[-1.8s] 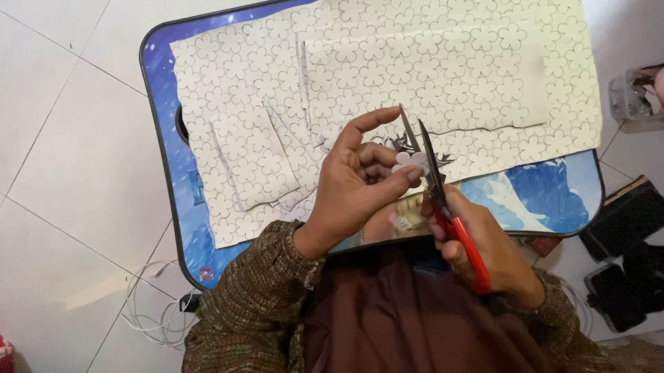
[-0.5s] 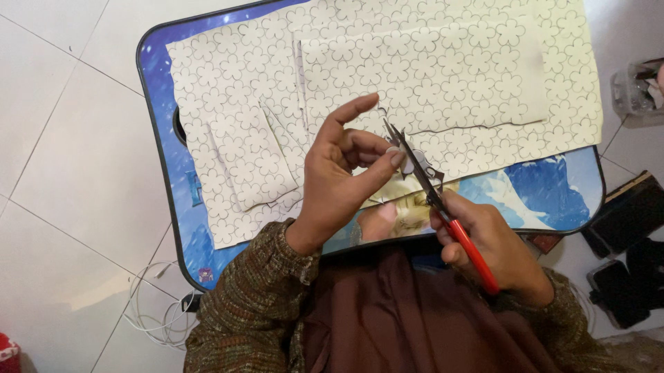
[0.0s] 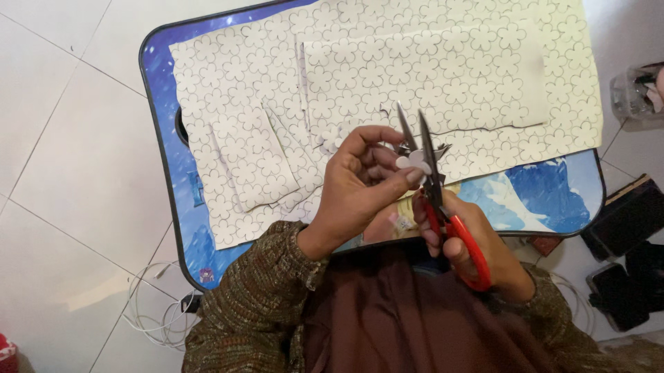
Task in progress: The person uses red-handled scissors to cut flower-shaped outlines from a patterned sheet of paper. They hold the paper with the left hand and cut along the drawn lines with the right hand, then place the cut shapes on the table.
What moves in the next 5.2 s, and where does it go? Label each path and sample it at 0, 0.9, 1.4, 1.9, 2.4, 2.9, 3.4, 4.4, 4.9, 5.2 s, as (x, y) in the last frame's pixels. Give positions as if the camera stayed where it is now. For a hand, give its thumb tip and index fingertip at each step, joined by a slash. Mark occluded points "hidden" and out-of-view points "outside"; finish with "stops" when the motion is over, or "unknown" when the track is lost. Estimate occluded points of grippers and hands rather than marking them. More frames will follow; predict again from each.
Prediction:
red-handled scissors: (434, 193) (434, 190) (444, 196) (440, 195) (436, 193) (434, 194) (433, 197) (484, 137) (463, 116) (403, 118)
small white flower cutout: (414, 166) (423, 167) (432, 179) (423, 175) (414, 172) (407, 169) (398, 166) (361, 167) stops
pile of brown and white paper scraps: (423, 152) (423, 152) (423, 152) (423, 152) (423, 152) (423, 152) (423, 152) (423, 152) (423, 152) (385, 160)
left hand: (413, 175)/(401, 139) (411, 170)/(412, 163) (421, 180)/(424, 160) (413, 174)/(414, 148) (402, 169)/(400, 132) (398, 163)/(388, 133) (394, 158)/(382, 120) (348, 130)/(321, 88) (253, 127)/(216, 99) (254, 118)/(225, 101)
right hand: (460, 247)/(418, 220) (445, 249)/(418, 212) (460, 245)/(418, 197) (465, 245)/(421, 209) (464, 249)/(423, 216) (458, 248)/(434, 229) (446, 249)/(439, 233) (535, 163)/(462, 180) (435, 161)/(466, 144) (402, 147)/(425, 123)

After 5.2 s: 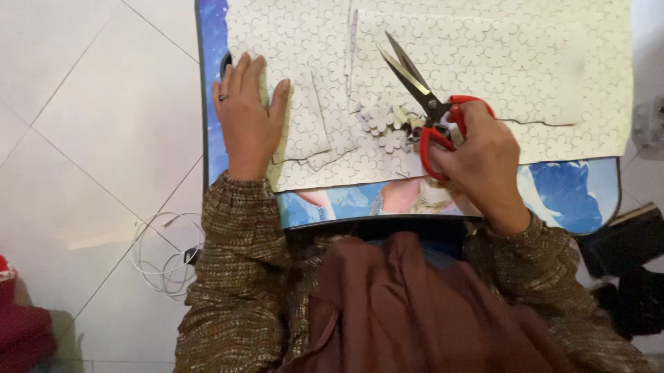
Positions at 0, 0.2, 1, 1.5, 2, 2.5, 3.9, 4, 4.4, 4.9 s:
red-handled scissors: (434, 106) (469, 100) (428, 156) (403, 186) (412, 188) (420, 191) (429, 183) (430, 183) (431, 188) (436, 186)
small folded flower-patterned paper: (297, 114) (297, 116) (329, 81) (320, 88) (382, 105) (406, 109) (428, 116) (434, 115) (439, 119) (445, 126)
pile of brown and white paper scraps: (420, 133) (440, 123) (478, 119) stops
left hand: (287, 85)/(262, 62) (289, 86)/(266, 69) (309, 91)/(281, 64) (330, 99)/(308, 58) (378, 137)/(354, 86) (392, 148)/(371, 93) (407, 155)/(390, 109) (410, 154)/(392, 111) (407, 155)/(390, 109) (413, 168)/(405, 125)
right hand: (427, 135)/(454, 113) (460, 124)/(485, 111) (433, 192)/(403, 172) (418, 218)/(393, 210) (431, 240)/(389, 202) (436, 240)/(415, 220) (445, 236)/(409, 209) (445, 238)/(411, 208) (444, 239)/(424, 219) (445, 234)/(416, 196)

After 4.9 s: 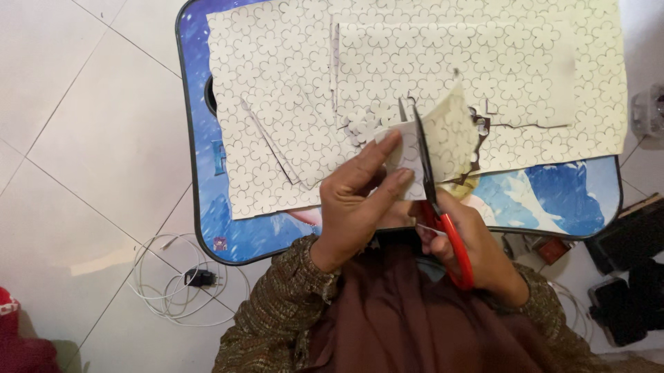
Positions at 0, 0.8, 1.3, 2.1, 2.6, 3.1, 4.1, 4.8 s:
red-handled scissors: (432, 195) (432, 190) (435, 189) (425, 185) (390, 197) (426, 187) (440, 184) (438, 189)
small folded flower-patterned paper: (433, 140) (428, 138) (433, 138) (410, 128) (366, 130) stops
narrow flower-patterned paper strip: hidden hidden hidden hidden (308, 147) (383, 154) (422, 168) (413, 169)
left hand: (406, 178)/(395, 136) (408, 175)/(399, 141) (409, 181)/(402, 144) (393, 172)/(389, 140) (309, 154)/(291, 127) (385, 166)/(381, 136) (417, 177)/(419, 147) (401, 178)/(408, 153)
right hand: (444, 245)/(413, 204) (440, 239)/(406, 200) (442, 236)/(410, 177) (437, 229)/(413, 211) (393, 242)/(398, 224) (432, 234)/(412, 197) (452, 235)/(419, 183) (457, 238)/(425, 213)

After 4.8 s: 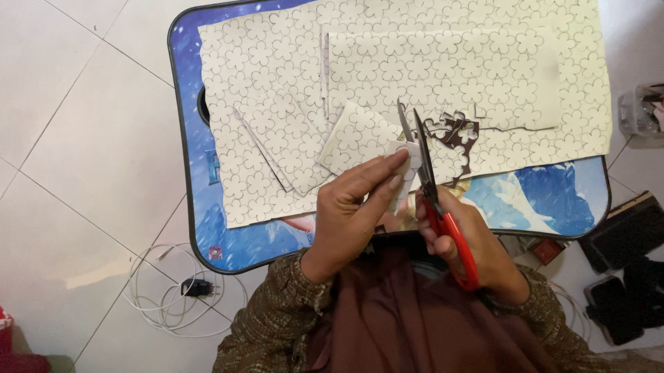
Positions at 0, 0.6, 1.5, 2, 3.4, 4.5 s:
red-handled scissors: (431, 193) (433, 197) (422, 196) (418, 214) (430, 208) (443, 203)
narrow flower-patterned paper strip: (406, 174) (396, 175) (375, 175) (372, 171) (414, 192) (421, 198)
left hand: (395, 183)/(401, 158) (398, 177)/(356, 116) (381, 173)/(326, 104) (372, 168)/(301, 102) (414, 192)/(380, 130) (427, 192)/(399, 135)
right hand: (450, 241)/(419, 217) (448, 248)/(413, 204) (448, 255)/(423, 232) (441, 262)/(425, 243) (455, 257)/(401, 218) (462, 254)/(417, 191)

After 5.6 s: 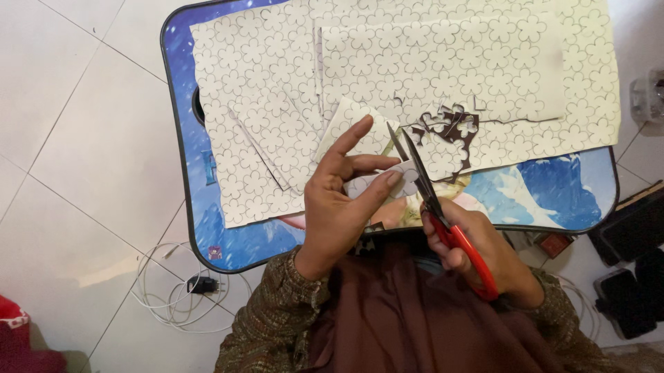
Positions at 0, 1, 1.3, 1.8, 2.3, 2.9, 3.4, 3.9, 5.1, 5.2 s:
red-handled scissors: (432, 201) (436, 197) (434, 197) (428, 197) (422, 205) (420, 209) (428, 199) (429, 193) (438, 198) (438, 197)
narrow flower-patterned paper strip: (384, 182) (391, 171) (386, 166) (383, 153) (389, 147) (393, 147) (389, 170) (394, 178) (402, 174) (401, 173)
left hand: (394, 178)/(366, 124) (407, 181)/(343, 112) (402, 181)/(335, 112) (390, 177)/(319, 112) (380, 170)/(304, 109) (376, 165)/(308, 108) (407, 182)/(356, 117) (415, 186)/(398, 159) (418, 187)/(402, 149) (414, 189)/(396, 150)
right hand: (459, 253)/(429, 235) (457, 249)/(413, 208) (460, 251)/(414, 213) (456, 255)/(427, 232) (449, 261)/(430, 239) (443, 260)/(428, 241) (460, 253)/(412, 226) (432, 254)/(405, 193) (460, 252)/(414, 195) (463, 253)/(410, 202)

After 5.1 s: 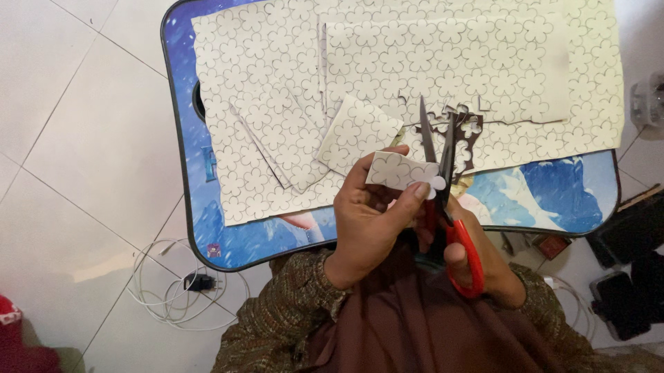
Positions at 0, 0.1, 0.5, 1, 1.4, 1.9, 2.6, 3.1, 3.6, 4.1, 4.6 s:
red-handled scissors: (440, 198) (439, 197) (433, 196) (427, 199) (432, 198) (433, 198) (433, 200) (429, 201) (424, 207) (421, 212) (431, 205)
narrow flower-patterned paper strip: (404, 174) (403, 172) (393, 161) (390, 155) (394, 155) (403, 160) (404, 160) (412, 155) (420, 153) (419, 162) (431, 160)
left hand: (420, 187)/(405, 149) (416, 189)/(398, 149) (400, 182)/(378, 144) (386, 174)/(365, 133) (405, 183)/(373, 131) (409, 188)/(379, 127) (410, 189)/(378, 124) (399, 182)/(362, 122) (389, 175)/(344, 116) (380, 169)/(335, 114) (400, 183)/(365, 128)
right hand: (462, 253)/(415, 195) (465, 254)/(411, 202) (462, 255)/(416, 221) (457, 258)/(422, 237) (460, 258)/(415, 220) (458, 259)/(413, 216) (458, 259)/(422, 224) (456, 264)/(428, 235) (449, 265)/(429, 242) (445, 270)/(434, 247) (457, 262)/(413, 224)

